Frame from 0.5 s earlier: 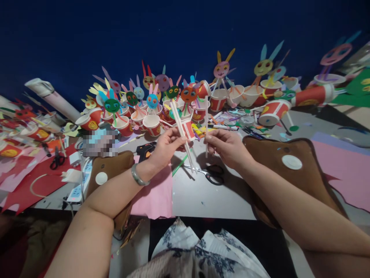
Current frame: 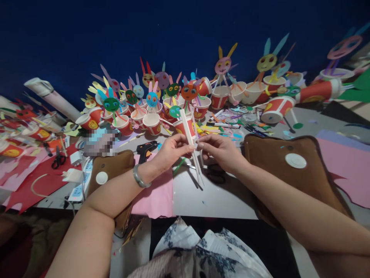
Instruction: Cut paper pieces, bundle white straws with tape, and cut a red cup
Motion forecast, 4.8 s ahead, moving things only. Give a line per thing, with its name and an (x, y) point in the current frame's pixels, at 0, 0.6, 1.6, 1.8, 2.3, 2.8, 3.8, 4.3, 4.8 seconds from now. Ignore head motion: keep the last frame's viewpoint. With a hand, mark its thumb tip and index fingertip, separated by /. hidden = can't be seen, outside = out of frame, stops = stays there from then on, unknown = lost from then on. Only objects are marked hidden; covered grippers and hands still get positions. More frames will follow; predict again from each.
bundle of white straws: (191, 148) (191, 149) (192, 148) (191, 151) (190, 152) (191, 153) (190, 154) (194, 173) (199, 178)
left hand: (198, 146)/(191, 144) (200, 148)/(192, 145) (199, 149)/(194, 149) (197, 144)/(195, 147) (198, 142)/(199, 145) (198, 143)/(199, 146) (196, 141)/(199, 145) (205, 155)/(202, 165) (210, 160)/(204, 172)
right hand: (198, 143)/(199, 144) (192, 150)/(192, 150) (189, 157)/(192, 163) (188, 162)/(195, 168) (187, 163)/(194, 171) (187, 165)/(192, 173) (187, 168)/(189, 179) (202, 138)/(208, 151) (200, 142)/(209, 151)

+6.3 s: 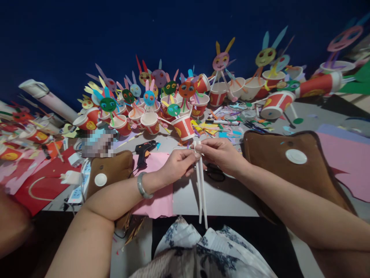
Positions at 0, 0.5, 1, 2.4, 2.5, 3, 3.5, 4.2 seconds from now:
bundle of white straws: (201, 184) (201, 187) (189, 187) (184, 186) (184, 185) (183, 187) (183, 185) (184, 184)
left hand: (203, 151)/(205, 167) (207, 153)/(203, 165) (203, 154)/(202, 160) (202, 154)/(199, 157) (201, 155)/(199, 158) (202, 156)/(199, 159) (203, 158)/(201, 160) (202, 154)/(200, 156)
right hand: (195, 147)/(199, 155) (195, 145)/(199, 152) (194, 143)/(199, 151) (192, 147)/(193, 152) stops

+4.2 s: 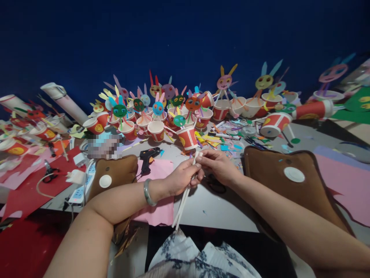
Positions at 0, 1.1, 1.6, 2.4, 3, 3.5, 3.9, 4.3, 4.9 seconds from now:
bundle of white straws: (186, 192) (182, 192) (182, 191) (178, 183) (178, 174) (183, 176) (182, 172) stops
roll of clear tape: hidden hidden hidden (223, 133) (208, 149) (205, 158) (206, 154) (208, 158) (209, 163)
left hand: (205, 164)/(202, 165) (199, 162)/(201, 166) (197, 161)/(200, 165) (193, 152)/(195, 156) (192, 147)/(193, 152) (206, 158)/(199, 160) (202, 152)/(194, 157) (206, 155)/(199, 157) (209, 164)/(202, 162)

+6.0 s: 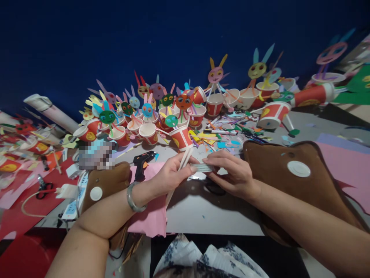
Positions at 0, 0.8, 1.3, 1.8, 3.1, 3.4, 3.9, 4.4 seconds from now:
roll of clear tape: (203, 167) (202, 163) (201, 164) (204, 162) (200, 160) (201, 159) (203, 157) (202, 156)
left hand: (200, 167)/(197, 165) (197, 161)/(191, 165) (196, 159)/(190, 165) (199, 161)/(191, 165) (194, 166)/(186, 163) (194, 165)/(191, 161) (194, 163)/(192, 164) (191, 165)/(187, 165)
right hand: (207, 168)/(203, 164) (208, 167)/(200, 164) (207, 165)/(202, 160) (208, 163)/(203, 161) (207, 156)/(202, 152) (208, 157)/(202, 152) (211, 156)/(203, 152) (204, 157)/(205, 152)

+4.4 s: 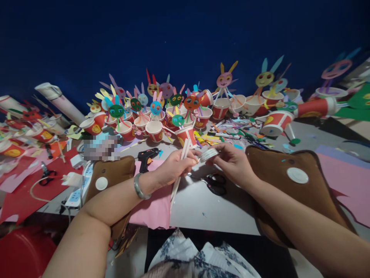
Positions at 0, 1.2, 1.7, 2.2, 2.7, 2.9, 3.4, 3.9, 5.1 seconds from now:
bundle of white straws: (179, 172) (174, 164) (172, 160) (171, 159) (171, 159) (170, 158) (174, 163) (173, 162) (175, 165)
roll of clear tape: (208, 155) (187, 140) (183, 137) (182, 136) (181, 136) (180, 136) (184, 140) (185, 141) (188, 142)
black-handled scissors: (208, 181) (209, 183) (208, 181) (211, 173) (216, 162) (228, 135) (227, 145) (229, 134) (208, 167)
left hand: (197, 163)/(193, 163) (181, 141)/(175, 145) (177, 138)/(171, 144) (176, 139)/(171, 143) (175, 139)/(170, 143) (175, 139)/(170, 143) (179, 143)/(174, 146) (180, 143)/(177, 148) (185, 145)/(180, 148)
right hand: (209, 156)/(210, 152) (221, 181)/(217, 176) (222, 179)/(220, 181) (217, 180)/(225, 175) (220, 162)/(220, 166) (236, 142)/(234, 141) (223, 143)/(223, 146) (231, 137)/(231, 148) (224, 176)/(215, 186)

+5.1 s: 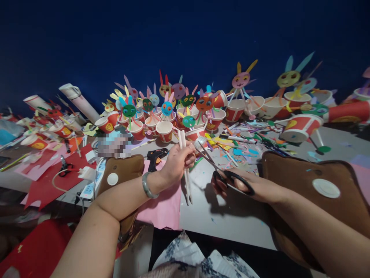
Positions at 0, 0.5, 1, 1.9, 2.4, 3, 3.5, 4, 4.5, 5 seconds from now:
bundle of white straws: (186, 167) (188, 170) (187, 169) (188, 170) (193, 179) (192, 179) (189, 171) (189, 171) (193, 183) (197, 192)
roll of clear tape: (200, 144) (204, 150) (203, 150) (205, 150) (216, 157) (215, 157) (208, 150) (209, 150) (219, 161) (222, 170)
black-handled scissors: (220, 171) (221, 171) (222, 169) (230, 163) (229, 170) stops
left hand: (197, 147)/(191, 150) (203, 151)/(197, 154) (203, 150)/(198, 153) (200, 156)/(198, 155) (218, 167)/(208, 167) (219, 168)/(208, 167) (213, 159)/(202, 157) (211, 158)/(202, 158) (211, 175)/(211, 170) (215, 181)/(220, 176)
right hand: (239, 183)/(227, 192) (236, 181)/(231, 191) (233, 180)/(234, 186) (231, 165)/(242, 164) (221, 173)/(217, 168) (227, 167)/(227, 173) (214, 184)/(217, 190) (223, 188)/(229, 194) (224, 174)/(228, 165) (226, 169)/(227, 170)

